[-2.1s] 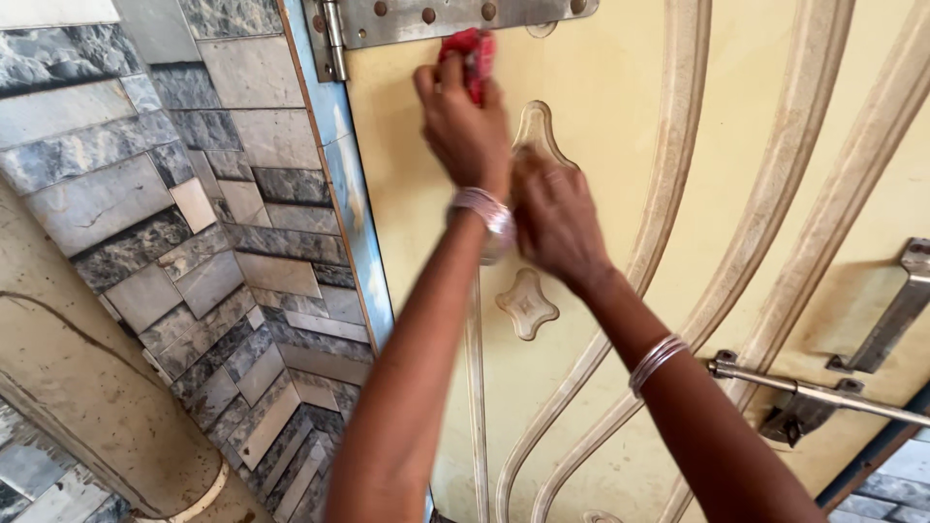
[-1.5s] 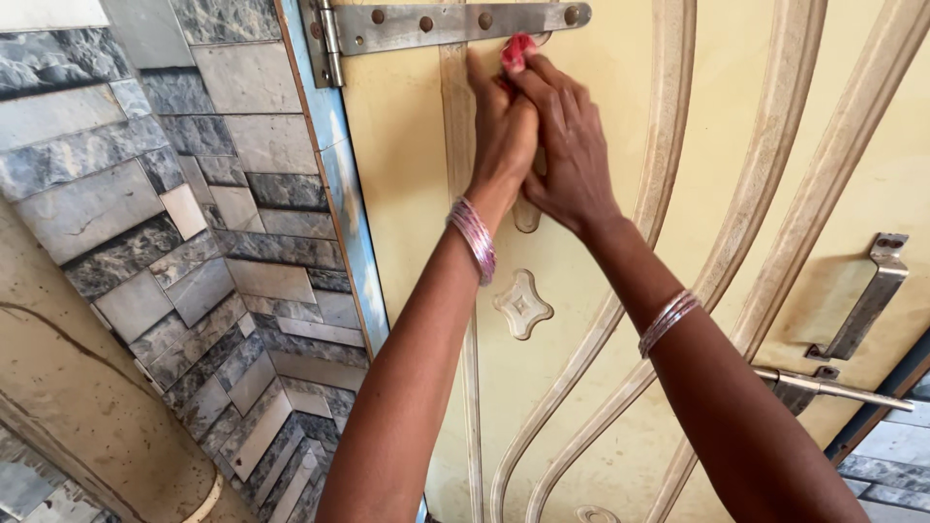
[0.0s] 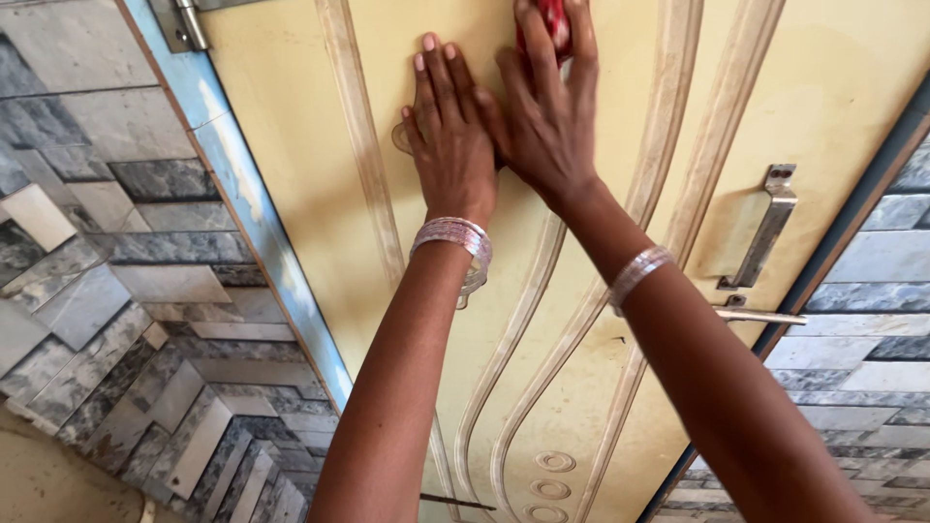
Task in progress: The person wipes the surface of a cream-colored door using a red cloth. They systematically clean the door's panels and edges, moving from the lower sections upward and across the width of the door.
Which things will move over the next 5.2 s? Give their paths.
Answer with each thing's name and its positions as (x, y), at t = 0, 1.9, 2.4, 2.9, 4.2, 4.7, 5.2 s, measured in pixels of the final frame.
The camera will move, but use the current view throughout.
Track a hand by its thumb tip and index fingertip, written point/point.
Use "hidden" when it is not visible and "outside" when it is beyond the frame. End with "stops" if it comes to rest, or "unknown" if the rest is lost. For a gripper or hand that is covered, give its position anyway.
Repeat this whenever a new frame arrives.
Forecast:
red patterned cloth: (546, 26) hidden outside outside outside (858, 130) outside
left hand: (497, 124)/(445, 41) (515, 108)/(540, 17) (553, 124)/(531, 17) (608, 122)/outside (613, 97)/outside (612, 85)/outside (674, 63)/outside

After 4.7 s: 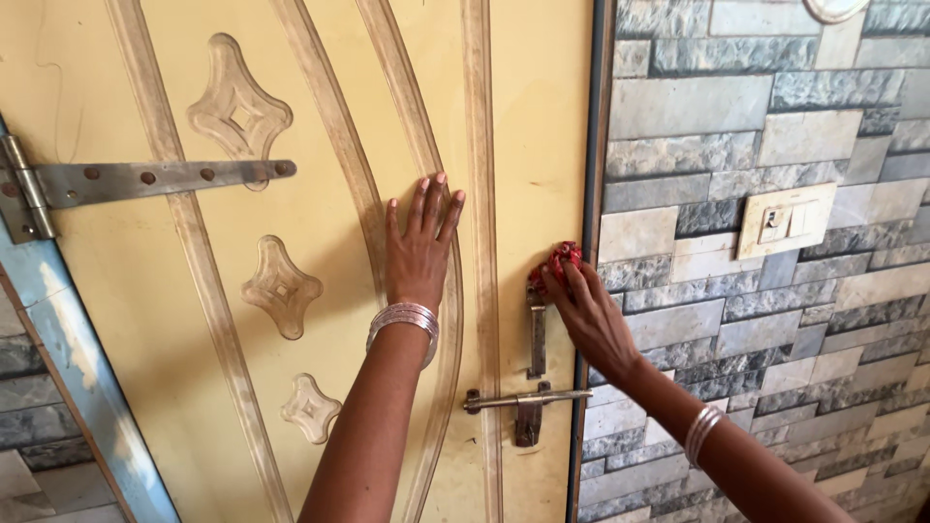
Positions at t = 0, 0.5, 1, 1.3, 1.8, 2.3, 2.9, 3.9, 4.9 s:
red patterned cloth: (557, 266) (553, 35) (500, 58) outside (433, 70) (420, 84) outside (471, 88) (504, 25)
left hand: (408, 248)/(460, 191) (442, 234)/(461, 186) (456, 201)/(471, 137) (436, 194)/(461, 108) (456, 219)/(412, 104) (458, 222)/(400, 107) (453, 219)/(421, 106) (429, 67)/(434, 25) (426, 71)/(427, 20)
right hand: (574, 294)/(544, 259) (556, 75)/(535, 33) (516, 94)/(483, 71) (506, 24)/outside (453, 102)/(415, 83) (438, 117)/(405, 93) outside (478, 115)/(457, 75) (524, 52)/(492, 37)

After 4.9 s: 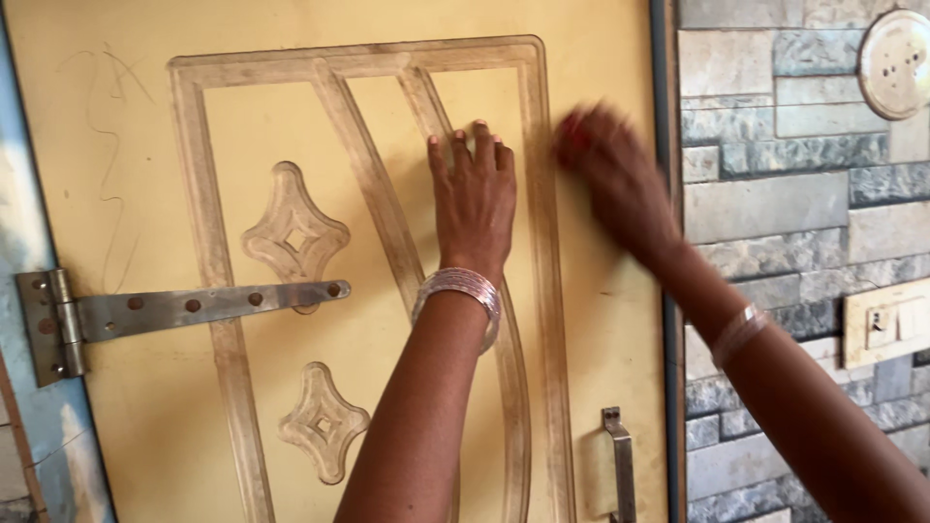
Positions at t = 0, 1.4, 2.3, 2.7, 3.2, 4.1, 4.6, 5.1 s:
red patterned cloth: (574, 138) (296, 13) (245, 9) (496, 51) (321, 59) (215, 63) (377, 1) (97, 36)
left hand: (489, 185)/(492, 137) (453, 196)/(392, 122) (400, 200)/(389, 142) (414, 210)/(384, 131) (377, 177)/(345, 81) (164, 33)/(152, 32) outside/(397, 1) outside/(51, 4)
right hand: (596, 163)/(561, 150) (325, 42)/(302, 20) (310, 63)/(245, 14) (518, 34)/(506, 8) (354, 74)/(341, 24) (397, 76)/(392, 28) (405, 78)/(410, 36) (399, 85)/(394, 47)

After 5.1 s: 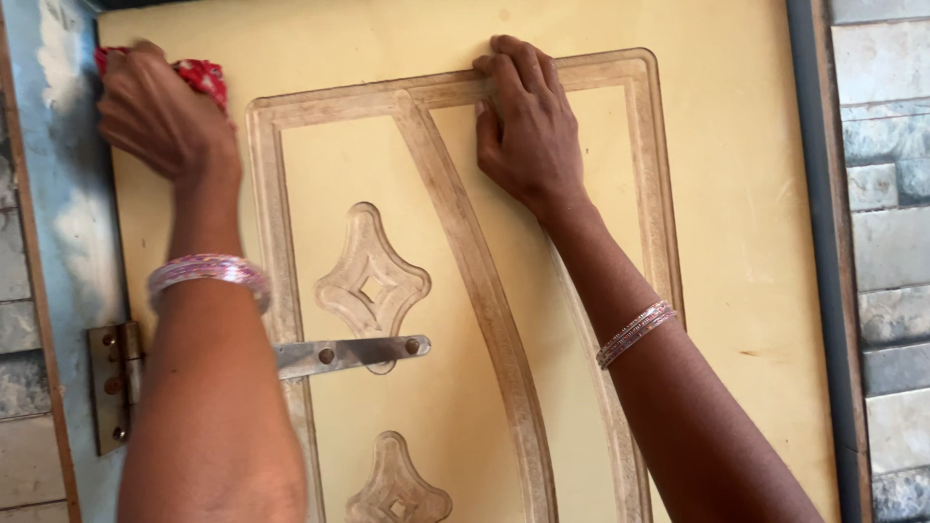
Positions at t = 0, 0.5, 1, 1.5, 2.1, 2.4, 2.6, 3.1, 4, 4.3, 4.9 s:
red patterned cloth: (182, 78) (437, 27) (128, 56) (271, 28) (306, 113) (290, 99) (108, 148) (166, 228) (270, 188) (290, 137) (298, 118)
left hand: (141, 35)/(141, 49) (454, 48)/(447, 25) (178, 87)/(136, 41) (332, 58)/(291, 4) (397, 135)/(339, 81) (353, 133)/(328, 78) (193, 175)/(165, 124) (234, 243)/(194, 198) (367, 212)/(303, 161) (403, 173)/(328, 119) (376, 141)/(331, 98)
right hand: (490, 109)/(487, 66) (489, 108)/(488, 62) (488, 109)/(484, 68) (484, 113)/(480, 71) (498, 105)/(488, 57) (505, 104)/(494, 66) (502, 108)/(491, 70) (503, 114)/(491, 81) (501, 135)/(487, 101) (504, 138)/(489, 104) (515, 155)/(495, 119)

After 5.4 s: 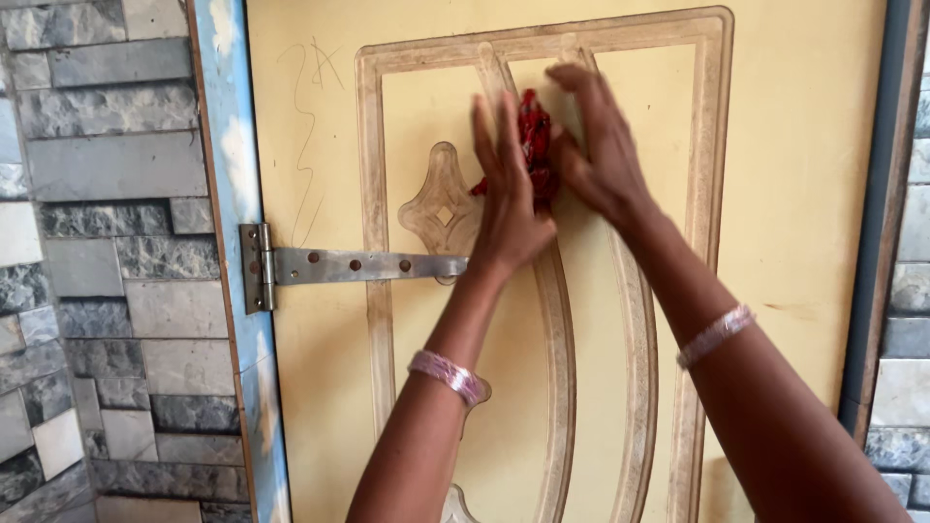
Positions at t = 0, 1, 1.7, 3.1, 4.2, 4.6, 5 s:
red patterned cloth: (533, 148) (580, 186) (574, 120) (532, 79) (525, 52) (456, 164) (410, 229)
left hand: (557, 188)/(506, 95) (531, 146)/(511, 135) (539, 145)/(537, 136) (540, 244)/(572, 174) (531, 248)/(562, 196) (529, 285)/(534, 247) (544, 300)/(545, 275)
right hand: (561, 132)/(551, 79) (598, 109)/(593, 48) (602, 91)/(592, 70) (548, 76)/(538, 51) (519, 68)/(515, 61) (473, 159)/(446, 152) (421, 220)/(412, 219)

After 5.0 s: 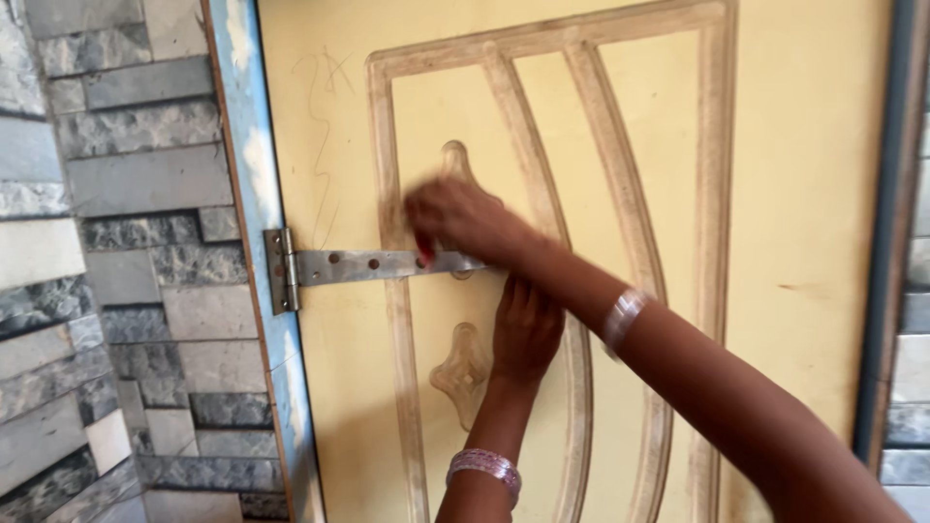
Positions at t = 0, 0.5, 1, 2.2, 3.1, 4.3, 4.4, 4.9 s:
red patterned cloth: (421, 230) (566, 62) (591, 274) (670, 104) (766, 133) (508, 393) (522, 437) (413, 328)
left hand: (554, 293)/(554, 268) (562, 293)/(567, 272) (578, 304)/(580, 288) (602, 296)/(600, 281) (577, 333)/(602, 284) (412, 429)/(415, 376) (400, 426)/(384, 379) (359, 424)/(342, 383)
right hand: (432, 221)/(423, 220) (561, 77)/(547, 72) (590, 275)/(568, 258) (666, 116)/(664, 84) (767, 129)/(762, 121) (495, 389)/(476, 359) (480, 432)/(458, 407) (370, 326)/(359, 307)

